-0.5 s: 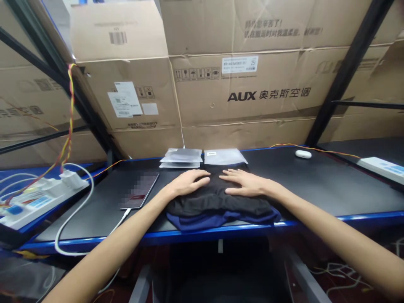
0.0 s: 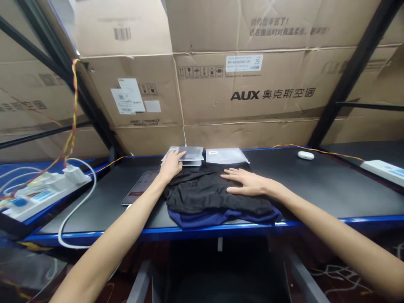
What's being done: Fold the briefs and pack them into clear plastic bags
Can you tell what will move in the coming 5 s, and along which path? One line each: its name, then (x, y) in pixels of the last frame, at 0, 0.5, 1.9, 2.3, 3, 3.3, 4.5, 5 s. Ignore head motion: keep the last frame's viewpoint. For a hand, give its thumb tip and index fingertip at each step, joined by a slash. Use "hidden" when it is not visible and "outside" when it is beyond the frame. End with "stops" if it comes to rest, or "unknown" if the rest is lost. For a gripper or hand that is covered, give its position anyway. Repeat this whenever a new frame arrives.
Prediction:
frosted plastic zip bag: (186, 153) (200, 145) (219, 172) (224, 171) (214, 168) stops
black briefs: hidden hidden hidden hidden hidden hidden (217, 177) (218, 190)
left hand: (180, 162)/(186, 152) (190, 156)/(196, 147) (197, 177)/(200, 178) (200, 179)/(201, 180) (190, 170)/(194, 173) (184, 168)/(190, 170) (206, 177)/(222, 173) (205, 195)/(217, 194)

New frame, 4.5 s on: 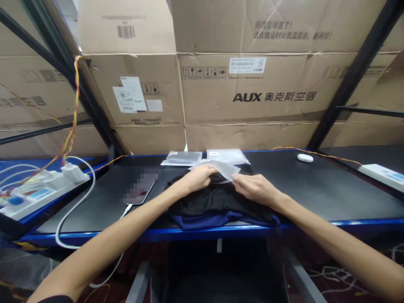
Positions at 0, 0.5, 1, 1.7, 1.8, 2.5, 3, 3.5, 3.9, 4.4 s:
frosted plastic zip bag: (219, 169) (217, 169) (222, 157) (225, 156) stops
black briefs: (218, 178) (219, 191) (217, 191) (219, 192) (219, 189) (224, 183) (225, 181) (212, 184) (212, 186) (223, 188)
left hand: (207, 178)/(223, 174) (206, 195)/(218, 195) (194, 198)/(218, 194) (195, 188)/(220, 182) (201, 185)/(221, 177) (206, 189)/(230, 178) (214, 181)/(228, 180) (241, 189)/(244, 180) (253, 191)/(250, 176) (229, 172)/(229, 170)
right hand: (237, 183)/(233, 183) (241, 182)/(233, 176) (241, 164)/(232, 163) (246, 168)/(239, 162) (246, 178)/(238, 171) (255, 192)/(246, 179) (255, 192)/(246, 180) (260, 177)/(250, 171) (255, 183)/(247, 169) (254, 187)/(245, 178)

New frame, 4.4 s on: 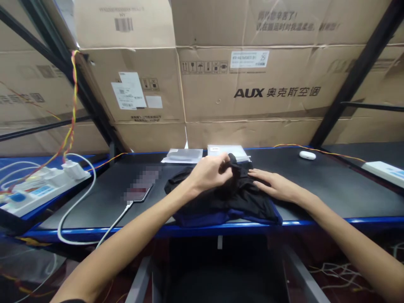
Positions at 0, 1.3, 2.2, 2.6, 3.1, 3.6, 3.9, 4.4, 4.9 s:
left hand: (230, 170)/(230, 167) (203, 162)/(202, 159) (192, 176)/(195, 172) (192, 178)/(193, 176) (183, 206)/(184, 208) (200, 178)/(206, 175) (200, 178)/(203, 172) (205, 160)/(208, 159) (212, 166)/(213, 162)
right hand: (255, 184)/(246, 175) (256, 183)/(247, 175) (258, 180)/(249, 173) (256, 185)/(254, 184) (272, 207)/(268, 208) (257, 175)/(250, 164) (254, 172)/(252, 172) (250, 167)/(255, 163) (246, 164)/(249, 160)

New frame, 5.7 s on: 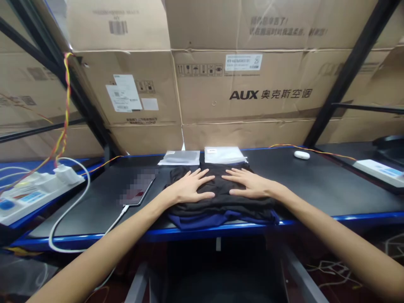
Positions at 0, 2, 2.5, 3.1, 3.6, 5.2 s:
frosted plastic zip bag: (181, 157) (220, 167) (221, 167) (218, 166) (215, 166) (218, 163)

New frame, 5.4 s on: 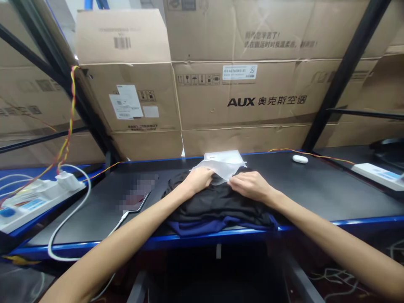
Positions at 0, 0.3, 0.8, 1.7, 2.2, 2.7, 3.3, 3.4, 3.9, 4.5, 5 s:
frosted plastic zip bag: (218, 168) (216, 168) (212, 169) (223, 159) stops
black briefs: (217, 178) (213, 184) (215, 194) (217, 192) (220, 191) (223, 186) (208, 190) (208, 191) (223, 194) (219, 190) (217, 190)
left hand: (208, 177)/(220, 174) (200, 183)/(211, 179) (197, 201)/(205, 199) (191, 192)/(211, 184) (219, 192)/(223, 183) (204, 190)/(223, 183) (238, 192)/(238, 183) (242, 199)/(240, 189) (236, 181)/(235, 179) (209, 192)/(211, 181) (200, 169)/(195, 169)
right hand: (231, 182)/(234, 185) (235, 180)/(239, 184) (234, 179)/(224, 175) (242, 163)/(236, 161) unknown

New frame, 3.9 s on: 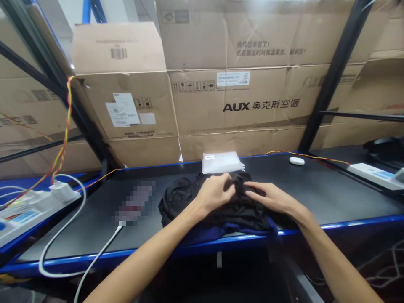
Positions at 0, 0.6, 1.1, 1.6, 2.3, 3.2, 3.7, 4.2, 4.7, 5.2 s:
black briefs: (221, 199) (218, 195) (215, 195) (214, 195) (214, 200) (215, 200) (216, 202) (213, 204) stops
left hand: (234, 186)/(232, 184) (207, 198)/(209, 186) (197, 175)/(193, 174) (182, 190)/(189, 181) (176, 216)/(176, 216) (200, 172)/(203, 169) (201, 187)/(202, 181) (202, 199)/(201, 187) unknown
right hand: (248, 193)/(242, 184) (248, 195)/(242, 185) (249, 195)/(242, 185) (249, 193)/(242, 187) (257, 211)/(257, 211) (243, 171)/(241, 172) (236, 174)/(231, 172) (225, 201)/(222, 188) stops

